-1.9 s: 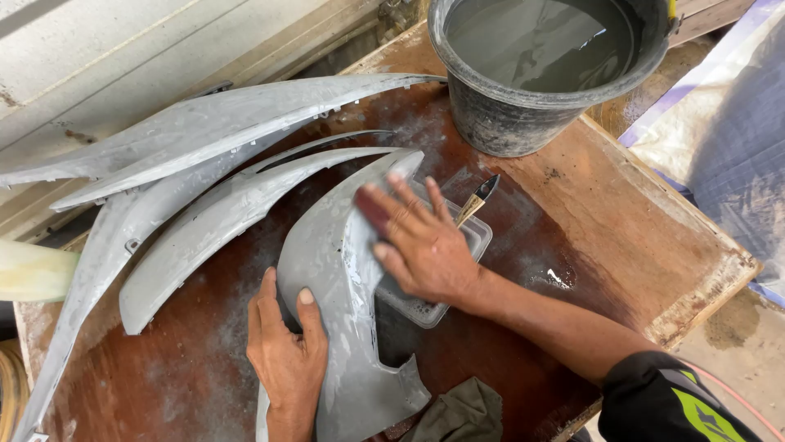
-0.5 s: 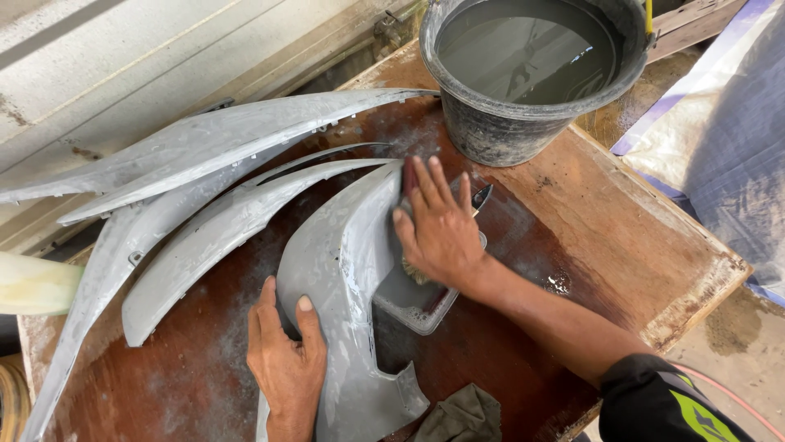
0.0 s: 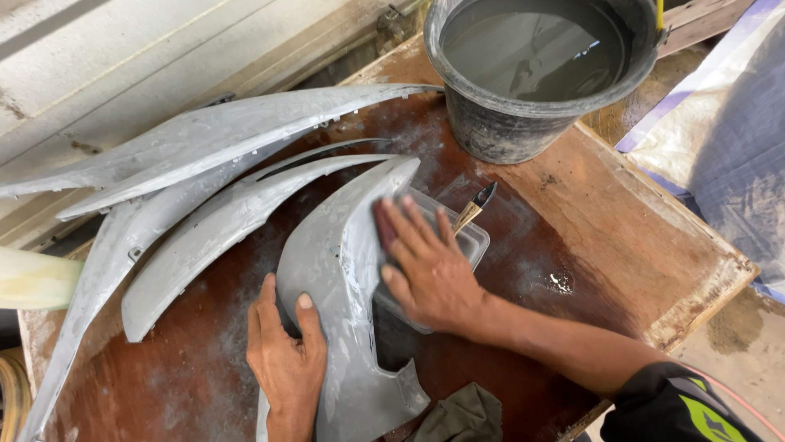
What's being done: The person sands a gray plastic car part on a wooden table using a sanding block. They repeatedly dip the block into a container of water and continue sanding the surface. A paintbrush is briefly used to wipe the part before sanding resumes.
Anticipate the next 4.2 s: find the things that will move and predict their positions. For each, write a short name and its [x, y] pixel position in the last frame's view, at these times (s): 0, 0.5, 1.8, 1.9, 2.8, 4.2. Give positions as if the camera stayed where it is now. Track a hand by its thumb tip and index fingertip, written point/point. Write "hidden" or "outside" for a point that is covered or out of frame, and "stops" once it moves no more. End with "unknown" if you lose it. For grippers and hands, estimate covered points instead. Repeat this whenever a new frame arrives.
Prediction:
dark red sanding block: [384, 223] [379, 250] [370, 294] [370, 292] [369, 279] [389, 214]
right hand: [387, 268]/[382, 223] [389, 297]/[380, 259] [390, 337]/[365, 291] [391, 337]/[365, 285] [389, 324]/[363, 273] [396, 239]/[383, 227]

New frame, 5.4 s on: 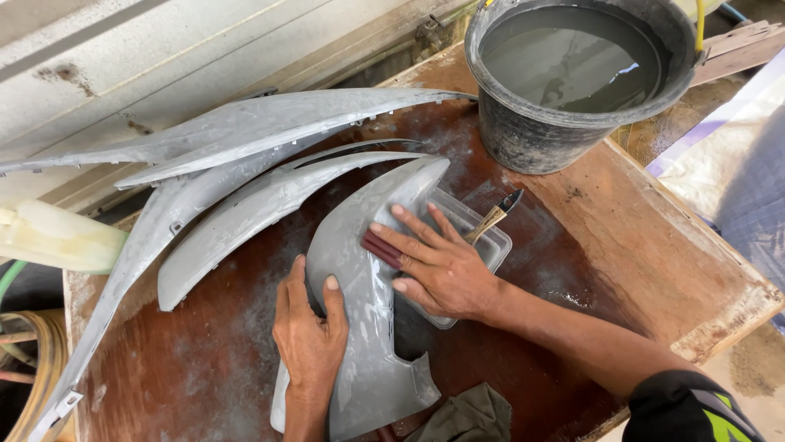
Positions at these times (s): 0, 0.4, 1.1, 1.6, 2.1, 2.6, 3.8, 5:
dark red sanding block: [381, 249] [382, 259] [384, 251] [395, 214] [420, 182] [428, 178] [419, 235] [444, 181]
right hand: [394, 286]/[375, 244] [398, 297]/[373, 255] [398, 300]/[376, 248] [398, 265]/[393, 211] [407, 228]/[426, 222] [414, 216]/[433, 210] [415, 291]/[418, 253] [432, 225]/[437, 192]

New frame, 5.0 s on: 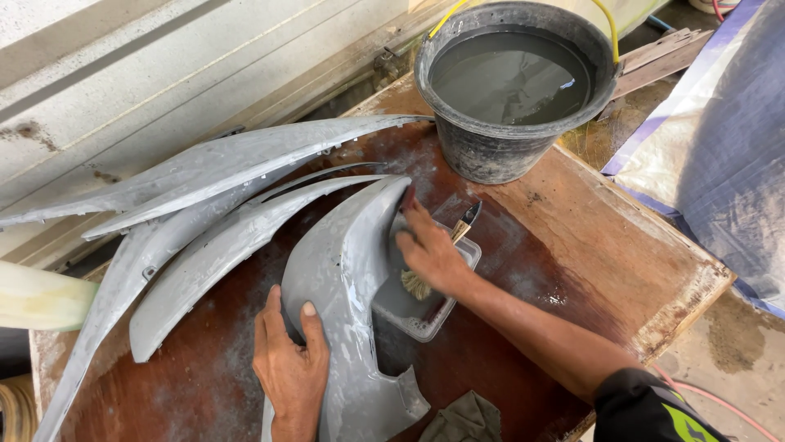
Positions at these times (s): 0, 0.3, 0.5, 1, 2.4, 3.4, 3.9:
dark red sanding block: [408, 199] [393, 234] [393, 261] [393, 254] [406, 204] [386, 275] [401, 250]
right hand: [401, 242]/[403, 210] [402, 276]/[392, 265] [410, 309]/[398, 286] [401, 305]/[397, 277] [403, 248]/[401, 230] [408, 310]/[390, 273] [409, 291]/[406, 260]

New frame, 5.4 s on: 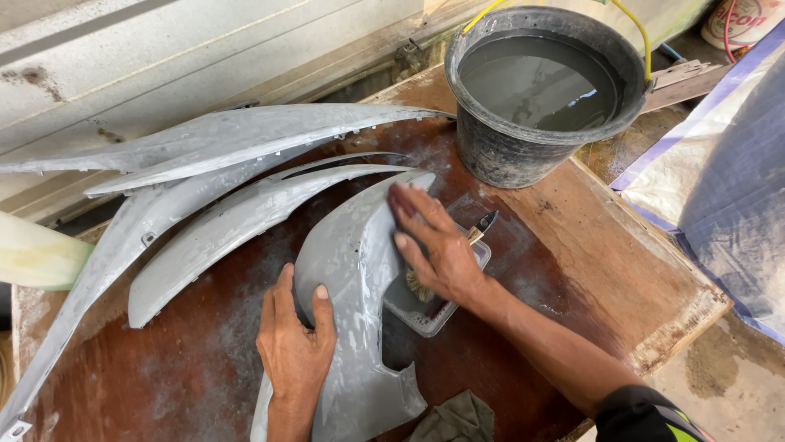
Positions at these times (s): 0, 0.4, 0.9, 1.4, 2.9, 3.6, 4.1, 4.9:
dark red sanding block: [401, 201] [392, 227] [401, 197] [414, 169] [346, 202] [378, 201] [401, 229] [376, 193]
right hand: [398, 239]/[392, 202] [401, 264]/[388, 224] [404, 232]/[398, 192] [421, 183]/[414, 168] [358, 221]/[359, 240] [383, 216]/[373, 206] [400, 252]/[395, 240] [374, 216]/[368, 187]

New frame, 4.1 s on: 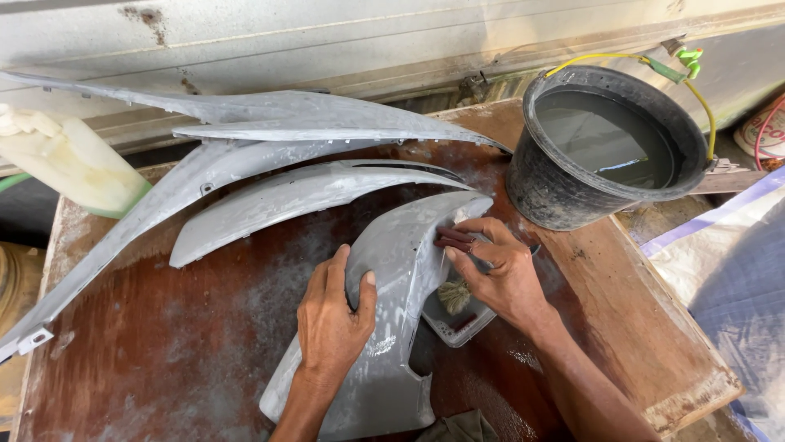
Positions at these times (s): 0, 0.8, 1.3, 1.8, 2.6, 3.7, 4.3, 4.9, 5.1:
dark red sanding block: [455, 238] [441, 199] [410, 211] [401, 219] [482, 189] [471, 196] [457, 205] [444, 211] [435, 218]
left hand: [367, 278]/[343, 251] [368, 281]/[344, 252] [364, 278]/[342, 251] [365, 278]/[342, 252] [365, 277]/[344, 251] [366, 277]/[345, 251] [389, 217]/[378, 227] [374, 223]/[373, 243] [374, 224]/[375, 243]
right hand: [450, 259]/[446, 247] [436, 219]/[432, 192] [411, 233]/[413, 251] [404, 239]/[393, 223] [480, 201]/[469, 210] [468, 215]/[460, 196] [454, 215]/[443, 211] [445, 225]/[432, 215] [437, 232]/[423, 215]

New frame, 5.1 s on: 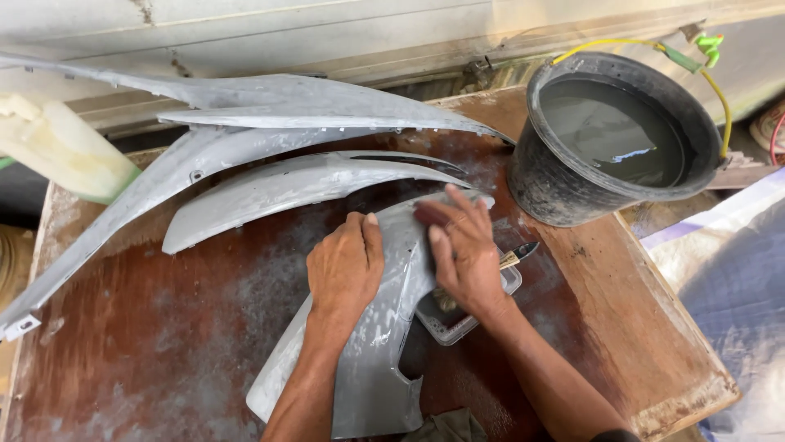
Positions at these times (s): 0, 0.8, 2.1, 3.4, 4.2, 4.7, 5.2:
dark red sanding block: [430, 215] [442, 209] [418, 212] [380, 218] [455, 191] [474, 190] [490, 188]
wide gray plastic body panel: [379, 311] [378, 316] [377, 316] [375, 323] [379, 317] [387, 305] [391, 293]
right hand: [433, 229]/[418, 211] [445, 223]/[429, 207] [416, 228]/[406, 212] [379, 237]/[377, 233] [461, 199]/[443, 199] [472, 202]/[465, 193] [491, 196]/[485, 193]

